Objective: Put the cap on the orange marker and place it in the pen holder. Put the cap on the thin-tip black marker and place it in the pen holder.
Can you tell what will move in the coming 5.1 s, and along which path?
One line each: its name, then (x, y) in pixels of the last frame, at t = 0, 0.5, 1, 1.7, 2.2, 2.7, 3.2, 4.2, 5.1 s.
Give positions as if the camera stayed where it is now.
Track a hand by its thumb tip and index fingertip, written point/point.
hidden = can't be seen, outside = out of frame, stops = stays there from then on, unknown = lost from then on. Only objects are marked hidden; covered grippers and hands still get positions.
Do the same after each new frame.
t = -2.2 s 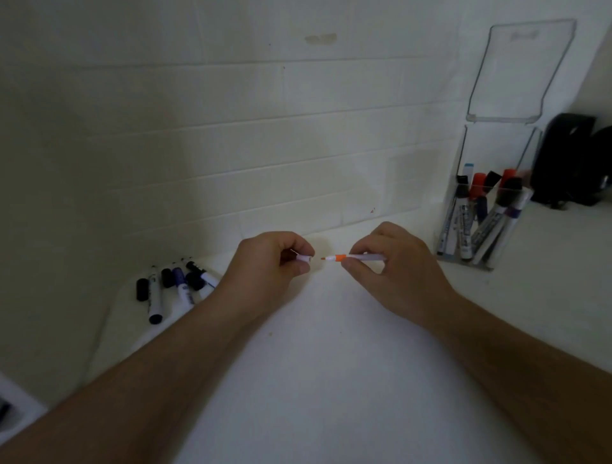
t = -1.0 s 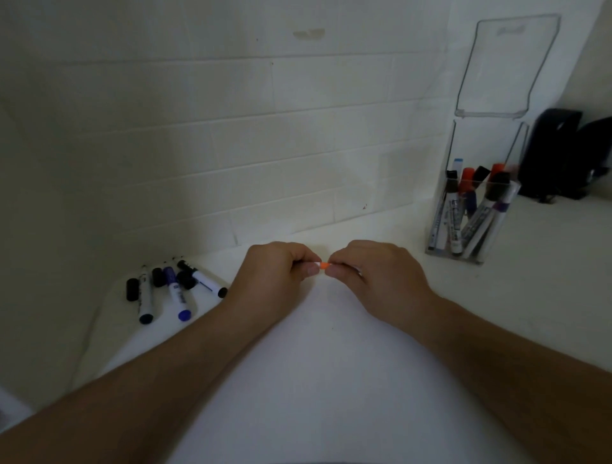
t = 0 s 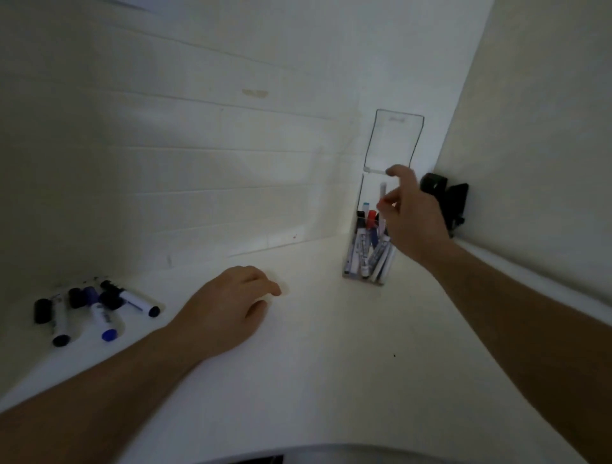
white marker with orange band: (382, 210) (377, 244) stops
small white marker cap: (382, 190) (380, 208) (377, 226) stops
thin-tip black marker: (131, 298) (131, 298) (131, 298) (221, 282) (274, 260) (266, 270) (265, 268) (264, 265) (386, 219)
black marker cap: (110, 300) (110, 300) hidden hidden (205, 261) (218, 258) (235, 268) (241, 263) (389, 200)
left hand: (261, 303)/(277, 292) (260, 301)/(275, 296) (131, 212)/(154, 198) (120, 295)/(139, 284) (197, 258)/(211, 255) (210, 262)/(220, 251) (228, 262)/(237, 264) (244, 263)/(248, 258) (256, 291)/(263, 268)
right hand: (384, 202)/(386, 175) (391, 217)/(383, 218) (208, 282)/(192, 272) (224, 285)/(245, 285) (282, 267)/(271, 260) (255, 272)/(256, 275) (264, 272)/(260, 262) (256, 268)/(259, 261) (386, 208)/(397, 191)

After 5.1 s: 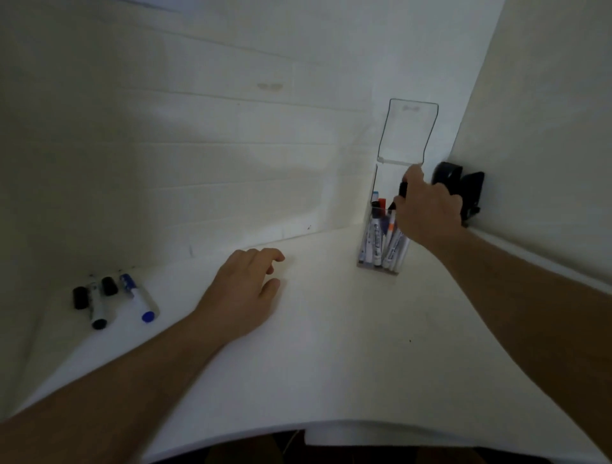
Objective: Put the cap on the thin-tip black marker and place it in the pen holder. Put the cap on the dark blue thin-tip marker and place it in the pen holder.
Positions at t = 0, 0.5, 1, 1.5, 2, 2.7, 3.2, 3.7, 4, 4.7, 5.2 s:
dark blue thin-tip marker: (138, 298) (138, 298) (138, 298) (206, 281) (279, 268) (295, 267) (299, 249) (301, 250) (297, 253) (286, 269) (278, 268)
dark marker cap: (109, 286) (109, 286) (133, 283) (156, 280) (178, 277) (220, 278) (241, 256) (246, 256) (250, 264) (254, 267) (260, 266)
left hand: (275, 280)/(281, 258) (256, 268)/(275, 255) (129, 242)/(152, 223) (116, 266)/(144, 262) (170, 280)/(202, 273) (224, 283)/(229, 272) (241, 265)/(243, 255) (253, 262)/(251, 248) (251, 267)/(244, 256) (252, 272)/(256, 259) (256, 257)/(256, 269)
right hand: (401, 198)/(412, 181) (341, 205)/(343, 185) (162, 305)/(149, 292) (203, 281)/(213, 282) (278, 276)/(291, 272) (287, 265)/(294, 274) (299, 254)/(298, 254) (301, 252)/(300, 255) (298, 254)/(296, 255) (280, 267)/(283, 272) (275, 266)/(285, 279)

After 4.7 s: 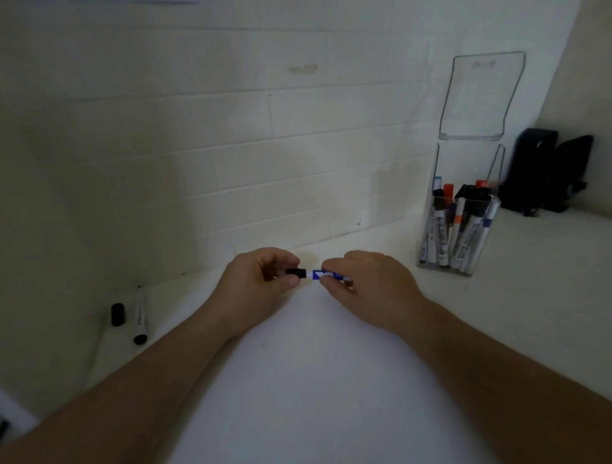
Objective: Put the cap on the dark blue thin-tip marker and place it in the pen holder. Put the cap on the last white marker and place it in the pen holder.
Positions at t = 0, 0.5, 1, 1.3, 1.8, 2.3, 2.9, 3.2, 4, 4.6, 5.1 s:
dark blue thin-tip marker: (331, 276) (322, 277) (465, 119) (461, 180) hidden hidden hidden hidden hidden hidden hidden
dark marker cap: (296, 274) (303, 273) (438, 105) (464, 149) hidden hidden hidden hidden hidden hidden hidden
thick white marker with black end: (140, 317) (140, 317) (140, 317) (140, 317) (140, 317) (140, 317) (197, 302) (243, 299) (366, 246) (371, 247) (368, 256)
thick black marker cap: (118, 314) (118, 314) (118, 314) (118, 314) (118, 314) (118, 314) hidden hidden (287, 258) (317, 252) (330, 259)
left hand: (295, 279)/(298, 265) (298, 263)/(299, 276) (334, 291)/(343, 257) (335, 295)/(347, 268) (332, 297)/(343, 282) (132, 231)/(158, 196) (127, 306)/(138, 289) (143, 303)/(156, 285) (288, 268)/(295, 250) (317, 261)/(326, 247) (335, 266)/(342, 252)
right hand: (325, 274)/(329, 278) (318, 275)/(331, 286) (441, 122)/(435, 100) (463, 161)/(466, 137) (464, 181)/(453, 174) (162, 329)/(166, 319) (189, 309)/(200, 302) (234, 306)/(245, 298) (371, 260)/(354, 236) (365, 248)/(355, 249) (360, 259)/(351, 260)

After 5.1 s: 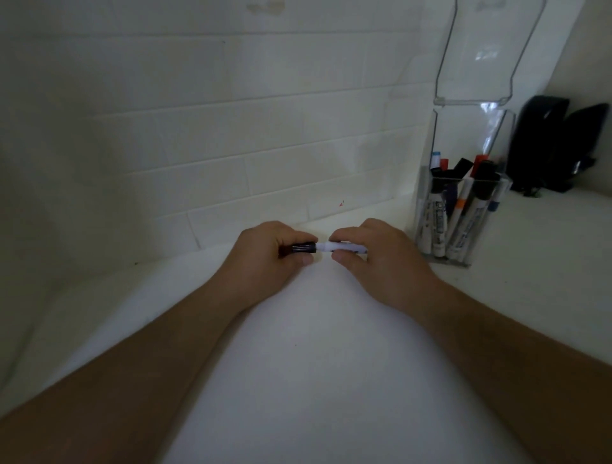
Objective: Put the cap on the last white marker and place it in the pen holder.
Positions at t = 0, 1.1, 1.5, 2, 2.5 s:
thick white marker with black end: (342, 247) (339, 248) (342, 246) (488, 145) hidden
thick black marker cap: (302, 248) (320, 243) (325, 244) (511, 94) hidden
left hand: (309, 254)/(317, 239) (316, 227)/(313, 245) (324, 228)/(321, 242) (374, 281)/(378, 262) (377, 286)/(373, 274)
right hand: (338, 246)/(328, 248) (325, 244)/(333, 255) (324, 246)/(327, 249) (492, 120)/(507, 75) (478, 155)/(472, 158)

